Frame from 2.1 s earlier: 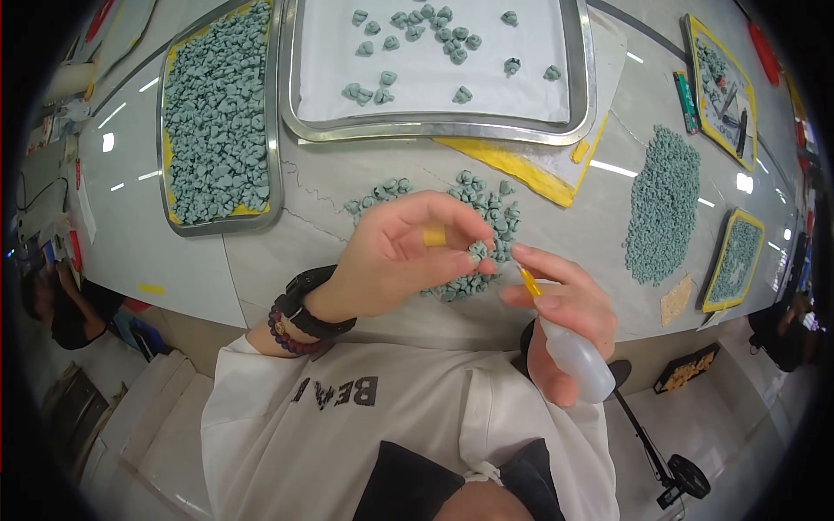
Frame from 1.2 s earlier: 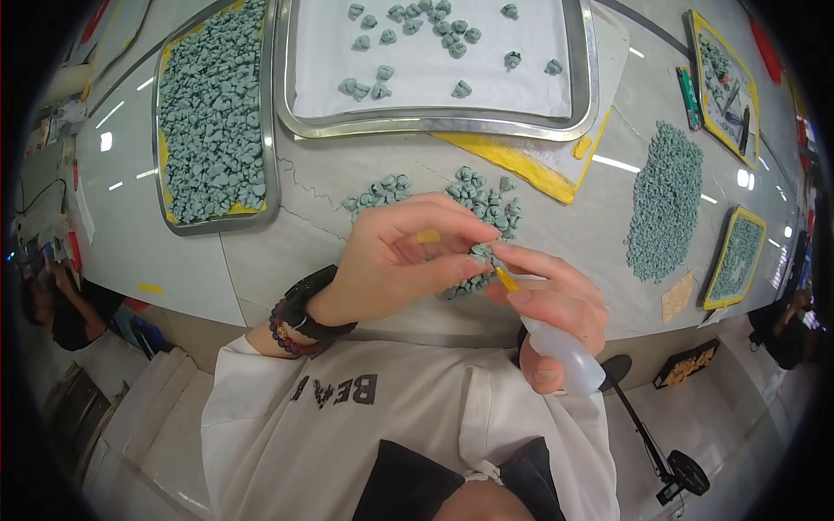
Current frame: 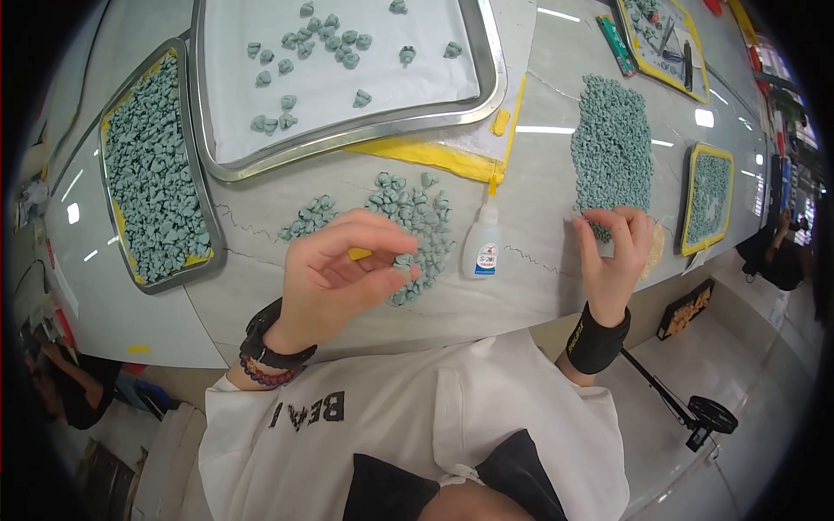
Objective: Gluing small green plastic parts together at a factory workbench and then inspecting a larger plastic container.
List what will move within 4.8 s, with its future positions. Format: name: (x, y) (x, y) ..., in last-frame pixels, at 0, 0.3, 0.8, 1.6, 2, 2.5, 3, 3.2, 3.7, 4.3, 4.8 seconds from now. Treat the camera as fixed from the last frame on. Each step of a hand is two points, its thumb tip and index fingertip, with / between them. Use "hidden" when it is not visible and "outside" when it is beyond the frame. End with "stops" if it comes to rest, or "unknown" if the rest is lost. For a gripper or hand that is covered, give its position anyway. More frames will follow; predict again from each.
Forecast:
glue bottle with yellow nozzle: (485, 245) (485, 245) (485, 245) (485, 245) (485, 245) (485, 245) (485, 245) (485, 245) (485, 245) (484, 247) (511, 293)
small green plastic part: (405, 262) (406, 262) (435, 298) (433, 278) (430, 273) (423, 268) (421, 269) (421, 267) (408, 243) (330, 123) hidden
left hand: (393, 281)/(408, 245) (392, 279)/(408, 243) (423, 317)/(453, 267) (424, 297)/(448, 255) (416, 290)/(435, 252) (408, 284)/(428, 256) (405, 281)/(423, 257) (405, 277)/(424, 256) (393, 256)/(414, 221) (320, 137)/(334, 108) (377, 196)/(393, 179)
right hand: (584, 222)/(592, 217) (582, 213)/(588, 214) (488, 301)/(500, 286) (456, 282)/(462, 264) (447, 282)/(450, 267) (441, 282)/(446, 265) (440, 282)/(441, 266) (436, 279)/(437, 263) (468, 268)/(477, 238) (471, 285)/(485, 213) (446, 307)/(501, 257)

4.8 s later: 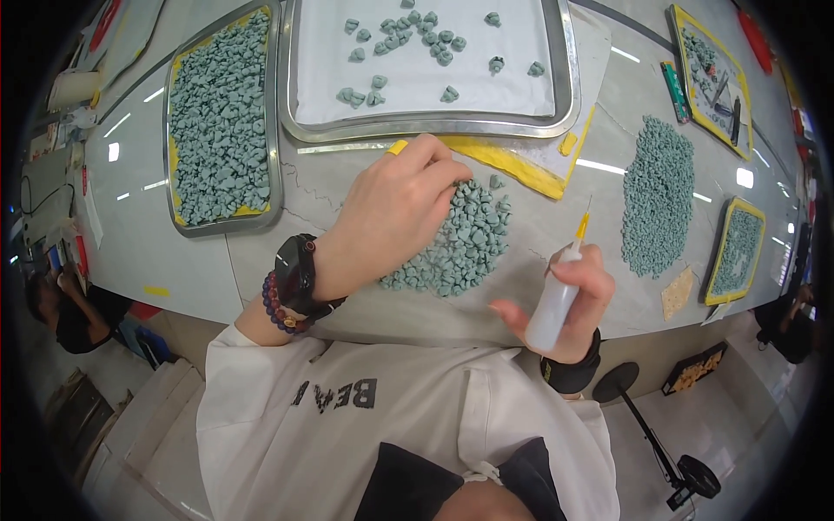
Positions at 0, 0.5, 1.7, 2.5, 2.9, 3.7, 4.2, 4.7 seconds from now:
glue bottle with yellow nozzle: (555, 300) (564, 338) (558, 330) (561, 293) (543, 228) stops
small green plastic part: hidden (463, 237) (481, 256) (470, 256) (470, 261) (479, 282) (493, 306) (492, 303)
left hand: (444, 188)/(463, 175) (454, 241)/(473, 210) (458, 267)/(485, 239) (449, 262)/(475, 239) (442, 266)/(473, 244) (461, 285)/(493, 257) (475, 312)/(510, 271) (480, 310)/(509, 271)
right hand: (490, 305)/(554, 263) (509, 380)/(547, 282) (532, 350)/(511, 280) (532, 280)/(549, 242) (608, 246)/(612, 234) (635, 222)/(642, 223) (520, 278)/(526, 268) (508, 283)/(516, 269)

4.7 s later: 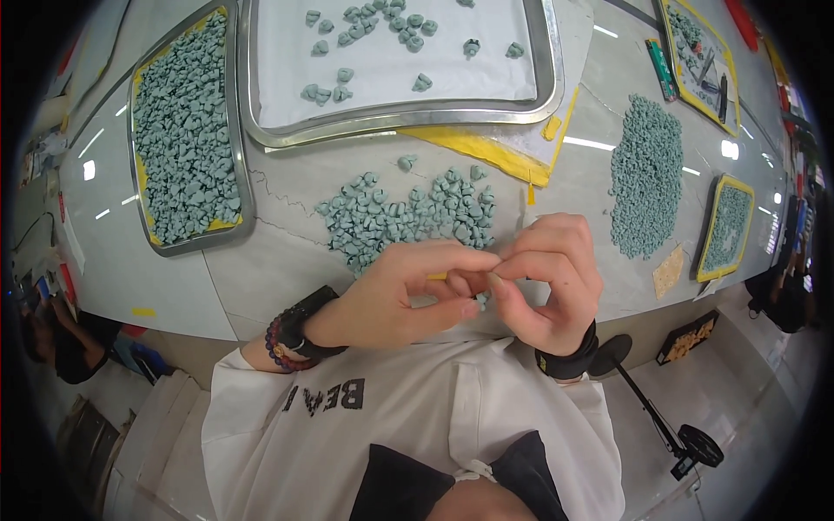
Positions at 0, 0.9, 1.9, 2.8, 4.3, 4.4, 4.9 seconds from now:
small green plastic part: (481, 301) (469, 279) (473, 275) (490, 327) (470, 277) (470, 279) (429, 151)
left hand: (469, 309)/(497, 267) (458, 293)/(472, 264) (456, 281)/(475, 252) (457, 308)/(484, 299) (446, 279)/(464, 251) (446, 281)/(464, 252) (416, 242)/(436, 213)
right hand: (496, 279)/(503, 265) (486, 285)/(493, 276) (490, 281)/(498, 270) (507, 311)/(512, 314) (489, 278)/(497, 270) (489, 279)/(494, 273) (497, 291)/(511, 273)

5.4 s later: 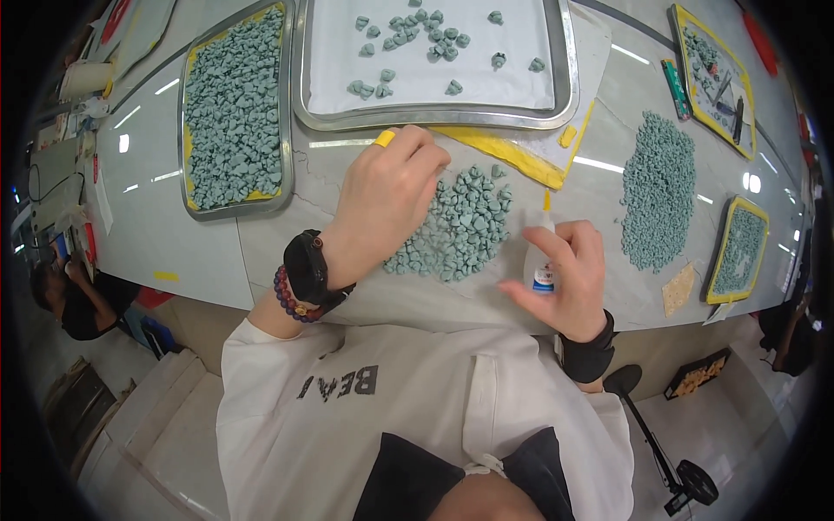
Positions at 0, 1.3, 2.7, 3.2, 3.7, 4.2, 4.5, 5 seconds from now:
glue bottle with yellow nozzle: (541, 260) (515, 316) (573, 363) (571, 360) (572, 359) (535, 241) (551, 235) (551, 235)
small green plastic part: hidden (478, 254) (482, 273) (483, 272) (482, 270) (471, 262) (487, 259) (506, 298)
left hand: (430, 175)/(445, 161) (471, 268)/(502, 245) (479, 294)/(478, 254) (481, 298)/(480, 257) (483, 292)/(478, 250) (469, 276)/(469, 247) (471, 276)/(491, 246) (489, 315)/(520, 278)
right hand: (501, 290)/(530, 231) (486, 287)/(481, 262) (554, 422)/(521, 315) (559, 406)/(520, 308) (565, 401)/(523, 307) (562, 249)/(553, 212) (617, 228)/(628, 220) (518, 290)/(540, 275)

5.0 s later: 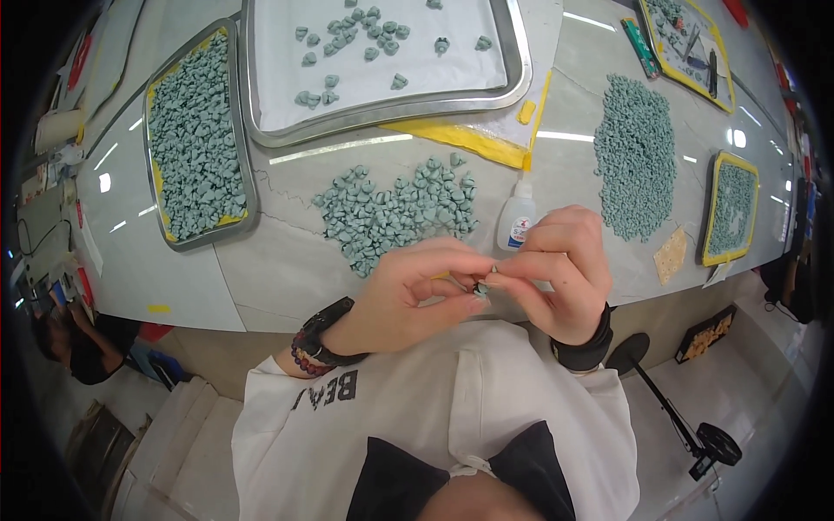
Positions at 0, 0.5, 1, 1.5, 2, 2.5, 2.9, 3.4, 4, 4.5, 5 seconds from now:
small green plastic part: (480, 289) (473, 268) (473, 264) (470, 265) (467, 266) (471, 258) hidden hidden hidden hidden hidden
tiny green plastic piece: (494, 270) (495, 247) hidden hidden hidden hidden hidden hidden hidden hidden hidden
left hand: (465, 308)/(492, 267) (464, 288)/(481, 248) (464, 275)/(478, 249) (462, 276)/(473, 255) (450, 279)/(461, 256) (451, 267)/(463, 252) (408, 143)/(419, 113) (283, 149)/(264, 110) (190, 289)/(165, 281) (62, 189)/(42, 221) unknown
right hand: (491, 280)/(509, 262) (493, 272)/(505, 263) (477, 258)/(492, 253) (476, 258)/(497, 257) (480, 279)/(487, 266) (476, 266)/(484, 252) (530, 235)/(533, 234) (532, 220)/(540, 205) (505, 234)/(509, 221) (598, 237)/(627, 223) (622, 247)/(639, 235)

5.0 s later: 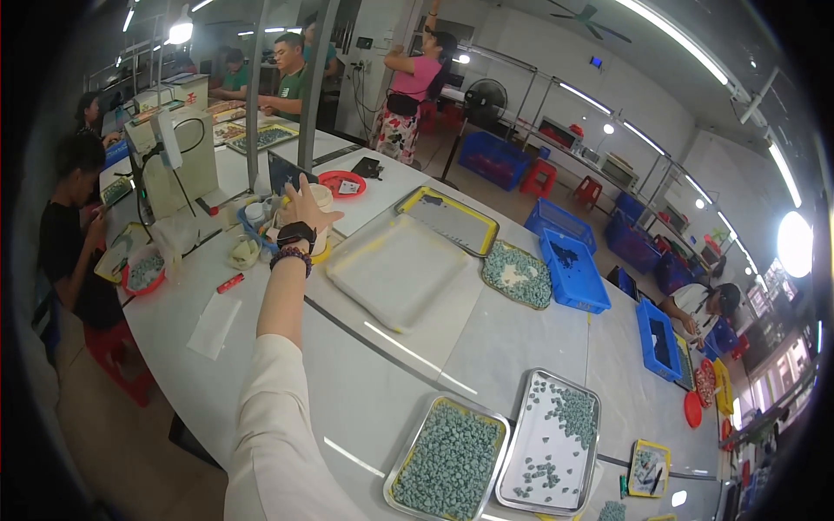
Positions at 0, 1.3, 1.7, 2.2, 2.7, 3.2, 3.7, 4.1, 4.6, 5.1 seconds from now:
cream lidded travel cup: (314, 216) (586, 517) outside outside outside outside outside outside outside outside
left hand: (336, 218)/(297, 175) outside/(625, 474) unknown
right hand: outside outside/(543, 496) outside outside outside outside outside outside outside outside

